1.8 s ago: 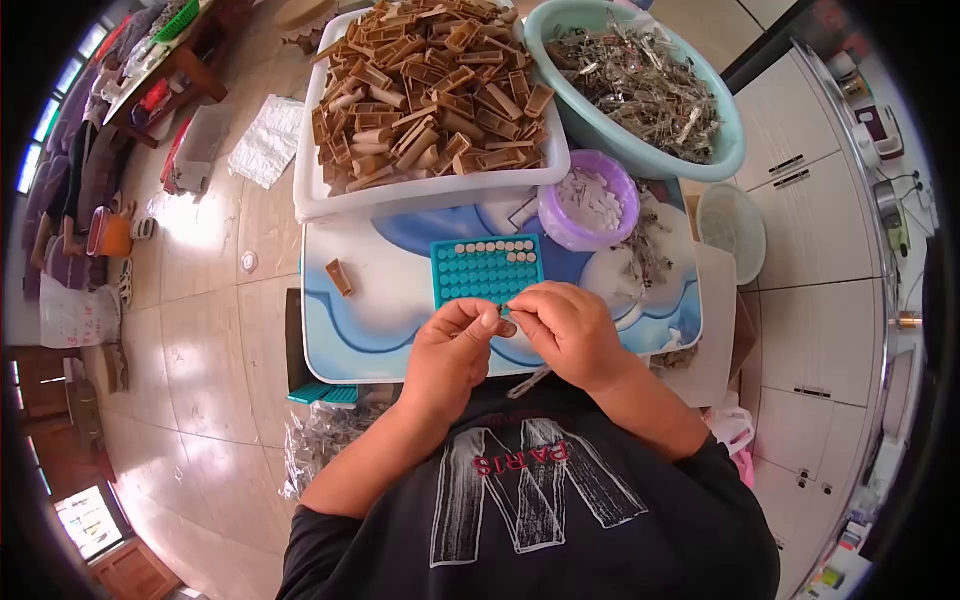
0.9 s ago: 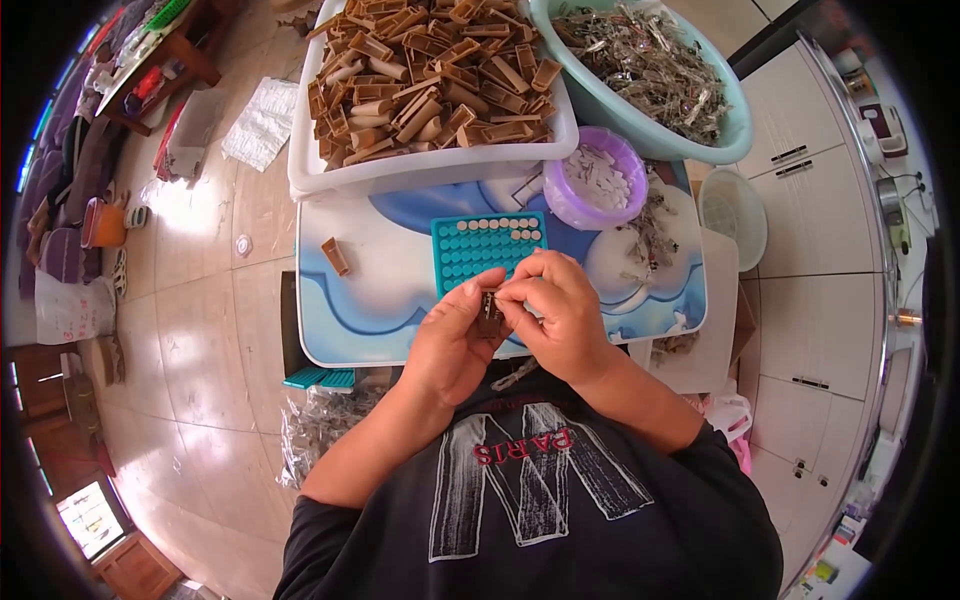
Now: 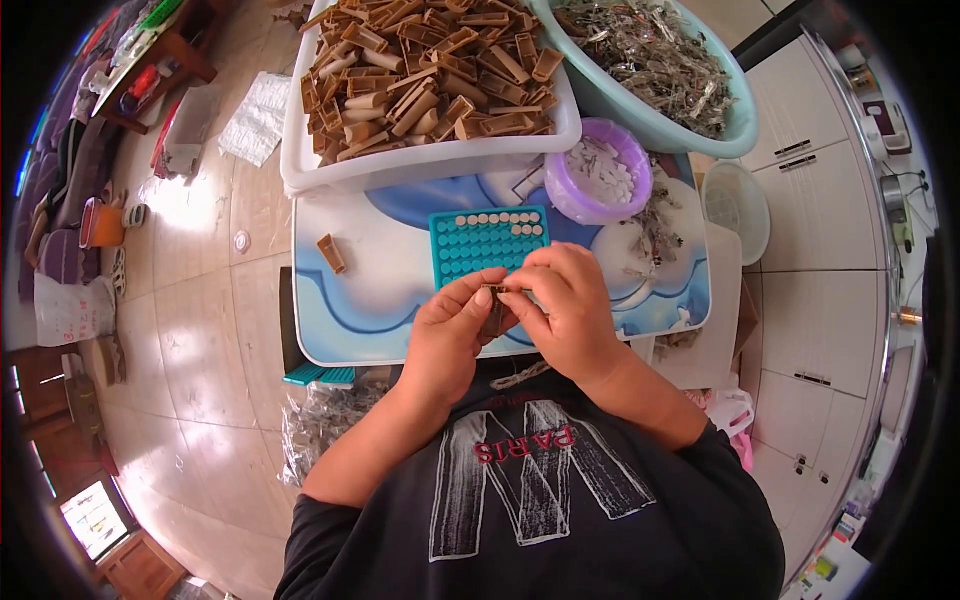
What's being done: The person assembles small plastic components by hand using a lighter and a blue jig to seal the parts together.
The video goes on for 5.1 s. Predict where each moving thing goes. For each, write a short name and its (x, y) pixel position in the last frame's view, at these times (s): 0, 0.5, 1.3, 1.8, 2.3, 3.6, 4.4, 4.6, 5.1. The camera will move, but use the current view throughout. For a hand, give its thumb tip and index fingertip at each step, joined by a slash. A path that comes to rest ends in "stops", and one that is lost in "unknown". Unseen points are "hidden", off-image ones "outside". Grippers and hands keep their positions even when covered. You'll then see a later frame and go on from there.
brown plastic casing half: (494, 309) (486, 300) (494, 299) (499, 312) (478, 305) (476, 299) (474, 301) (474, 299) (471, 308)
bundled LED wire string: (518, 378) (513, 373) hidden hidden hidden hidden hidden hidden (475, 349)
thin reddish-brown stick tool: (513, 288) hidden hidden hidden (543, 313) stops
silver button battery: (526, 229) (526, 229) (526, 229) (526, 229) (526, 229) (526, 229) (517, 225) (500, 260) (467, 294)
left hand: (486, 289)/(502, 273) (473, 279)/(480, 265) (479, 284)/(487, 271) (488, 301)/(500, 289) (464, 287)/(473, 275) (461, 285)/(467, 272) (461, 285)/(469, 273) (459, 285)/(468, 273) (458, 295)/(465, 282)
right hand: (512, 291)/(519, 286) (506, 333)/(515, 319) (504, 333)/(503, 306) (508, 304)/(511, 291) (545, 238)/(547, 226) (525, 252)/(530, 245) (526, 237)/(526, 225) (510, 263)/(515, 253) (484, 301)/(481, 291)

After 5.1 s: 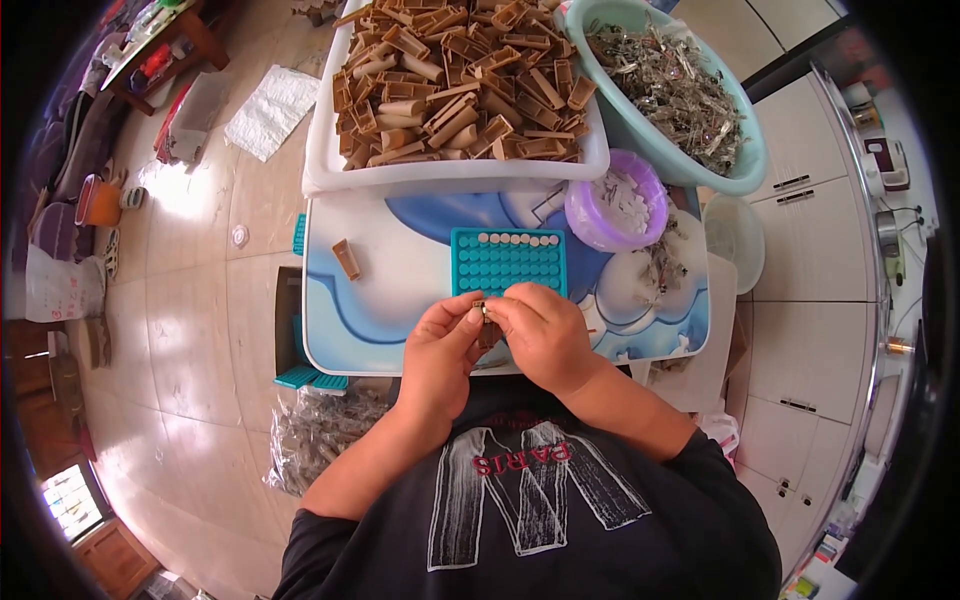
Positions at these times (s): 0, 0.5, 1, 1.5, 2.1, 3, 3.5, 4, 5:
brown plastic casing half: (486, 324) (452, 319) (463, 317) (479, 324) (510, 337) (497, 332) (514, 328) (542, 332) (524, 339)
brown plastic casing half: hidden hidden (517, 143) (526, 263) (537, 317) (507, 332) (519, 324) (545, 328) (528, 341)
bundled LED wire string: (487, 364) (468, 364) (483, 370) (498, 374) (518, 388) (504, 376) hidden hidden hidden
left hand: (475, 310)/(481, 298) (443, 298)/(453, 290) (448, 296)/(465, 286) (467, 301)/(482, 292) (502, 312)/(516, 306) (475, 294)/(516, 295) (525, 341)/(497, 278) (531, 352)/(519, 327) (526, 319)/(536, 310)
right hand: (501, 319)/(499, 308) (517, 240)/(516, 209) (527, 158)/(519, 139) (548, 226)/(533, 215) (532, 352)/(538, 286) (513, 360)/(512, 304) (528, 354)/(530, 303) (563, 337)/(560, 306) (622, 213)/(622, 204)

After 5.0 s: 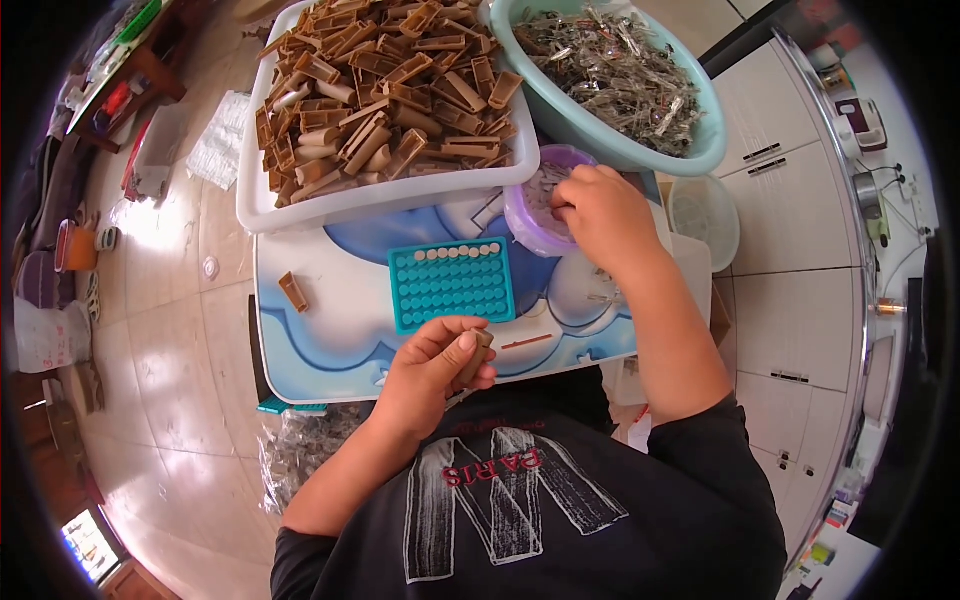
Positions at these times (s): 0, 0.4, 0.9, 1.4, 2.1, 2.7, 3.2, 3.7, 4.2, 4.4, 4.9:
small translucent plastic tab: hidden hidden (512, 335) (506, 343) (574, 191) (577, 187) (588, 182) (480, 345) (482, 343) hidden hidden
left hand: (469, 336)/(482, 323) (468, 337)/(484, 326) (458, 333)/(480, 318) (458, 332)/(479, 318) (451, 332)/(470, 321) (447, 329)/(473, 321) (452, 330)/(476, 322) (446, 331)/(472, 323) (449, 327)/(477, 323) (458, 329)/(481, 322) (459, 329)/(485, 325)
right hand: (567, 210)/(566, 201) (580, 199)/(582, 199) (522, 362)/(524, 355) (518, 339)/(525, 331) (583, 201)/(586, 195) (591, 190)/(590, 191) (597, 192)/(598, 187) (497, 344)/(496, 338) stops

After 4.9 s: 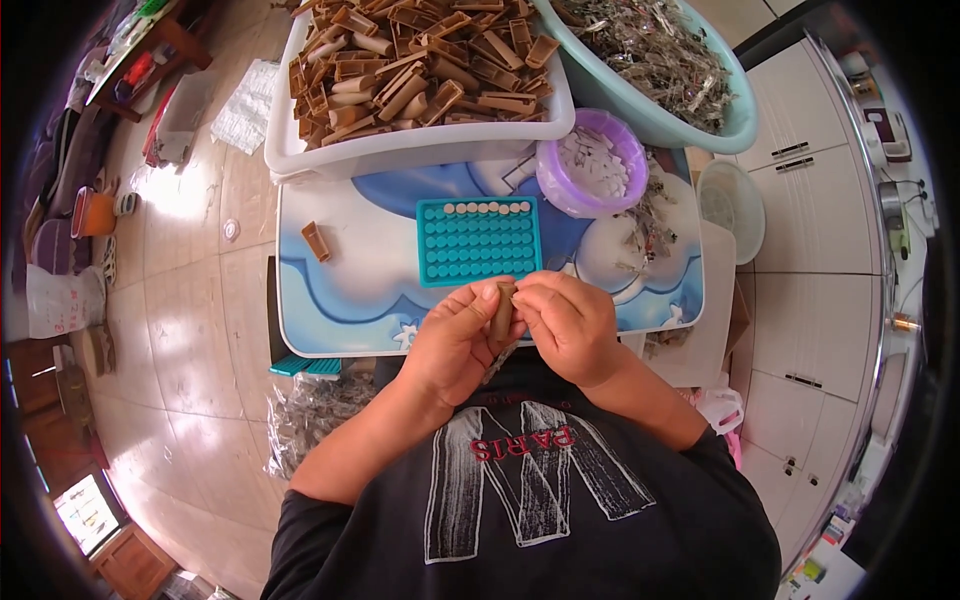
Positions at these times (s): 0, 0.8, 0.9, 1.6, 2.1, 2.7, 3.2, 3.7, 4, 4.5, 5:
brown plastic casing half: (499, 310) (522, 337) (528, 336) hidden hidden hidden hidden hidden hidden hidden hidden
brown plastic casing half: (502, 310) (522, 335) (528, 335) hidden hidden hidden hidden hidden hidden hidden hidden
brown plastic casing half: hidden hidden hidden hidden (378, 135) (524, 272) (485, 324) (472, 328) (476, 341) hidden hidden
bundled LED wire string: hidden hidden hidden hidden hidden (589, 323) (560, 305) (502, 378) (482, 387) hidden hidden
left hand: (486, 284)/(513, 283) (517, 291)/(541, 301) (525, 294)/(547, 303) (448, 98)/(437, 75) (402, 124)/(395, 119) (524, 277)/(541, 279) (485, 267)/(511, 267) (484, 274)/(510, 263) (487, 284)/(521, 287) (503, 295)/(515, 281) (505, 295)/(517, 285)
right hand: (525, 302)/(526, 291) (551, 319)/(544, 296) (561, 323)/(553, 300) (702, 329)/(703, 325) (629, 264)/(634, 250) (595, 319)/(587, 307) (576, 312)/(571, 303) (526, 369)/(536, 361) (536, 313)/(539, 302) (520, 325)/(526, 317) (528, 302)/(532, 296)

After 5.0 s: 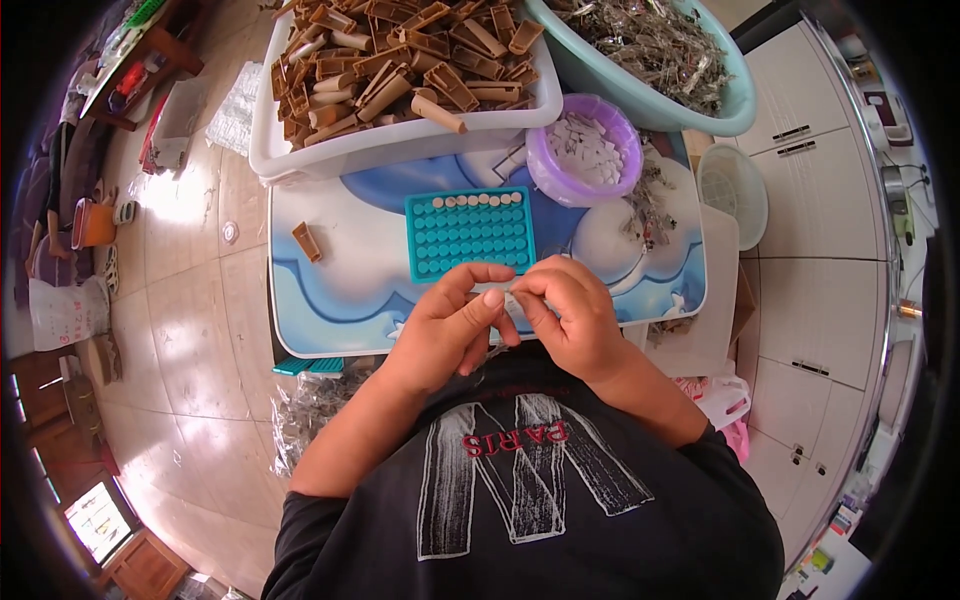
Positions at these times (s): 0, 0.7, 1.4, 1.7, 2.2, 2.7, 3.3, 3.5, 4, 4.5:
brown plastic casing half: hidden hidden (479, 318) (482, 316) (480, 306) (468, 291) (459, 291) (460, 294) (460, 299) (429, 288)
bundled LED wire string: hidden (506, 306) (491, 368) (484, 372) (489, 367) (485, 362) (480, 361) (469, 357) (452, 354) (425, 354)
left hand: (497, 289)/(510, 279) (501, 305)/(510, 311) (450, 263)/(508, 273) (459, 274)/(504, 276) (469, 282)/(492, 271) (452, 266)/(474, 254) (448, 273)/(469, 256) (449, 276)/(467, 262) (450, 277)/(466, 263) (413, 268)/(435, 258)
right hand: (521, 296)/(524, 290) (522, 290)/(531, 286) (493, 297)/(498, 291) (497, 295)/(501, 287) (496, 298)/(508, 284) (484, 323)/(498, 306) (484, 325)/(477, 314) (480, 329)/(475, 315) (481, 307)/(474, 284) (464, 210)/(459, 195)

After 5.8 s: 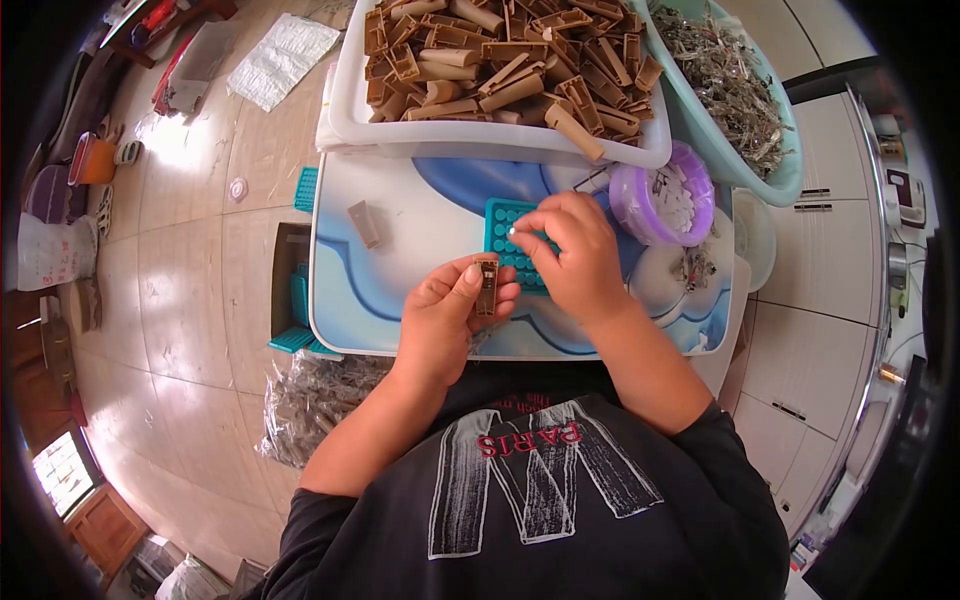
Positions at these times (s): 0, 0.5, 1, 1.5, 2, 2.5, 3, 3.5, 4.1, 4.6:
brown plastic casing half: (486, 286) (489, 287) (492, 287) (497, 289) (515, 307) (524, 317) (500, 332) (493, 333) (530, 326) (558, 332)
brown plastic casing half: (365, 223) (365, 223) (365, 223) (365, 223) (365, 223) (365, 223) (365, 223) (367, 212) (568, 327) (582, 342)
bundled LED wire string: (480, 340) (483, 340) (486, 339) (488, 344) (504, 353) (514, 365) hidden hidden (528, 375) (550, 381)
silver button battery: (511, 232) (498, 273) hidden hidden hidden hidden hidden hidden hidden hidden
silver button battery: hidden hidden hidden (523, 243) (523, 289) hidden hidden hidden hidden hidden
right hand: (525, 236)/(532, 226) (511, 278)/(521, 272) (522, 279)/(517, 259) (534, 250)/(543, 243) (534, 294)/(542, 288) (559, 313)/(559, 303) (468, 261)/(461, 235) (385, 246)/(365, 214) (561, 352)/(581, 294) (578, 371)/(600, 311)

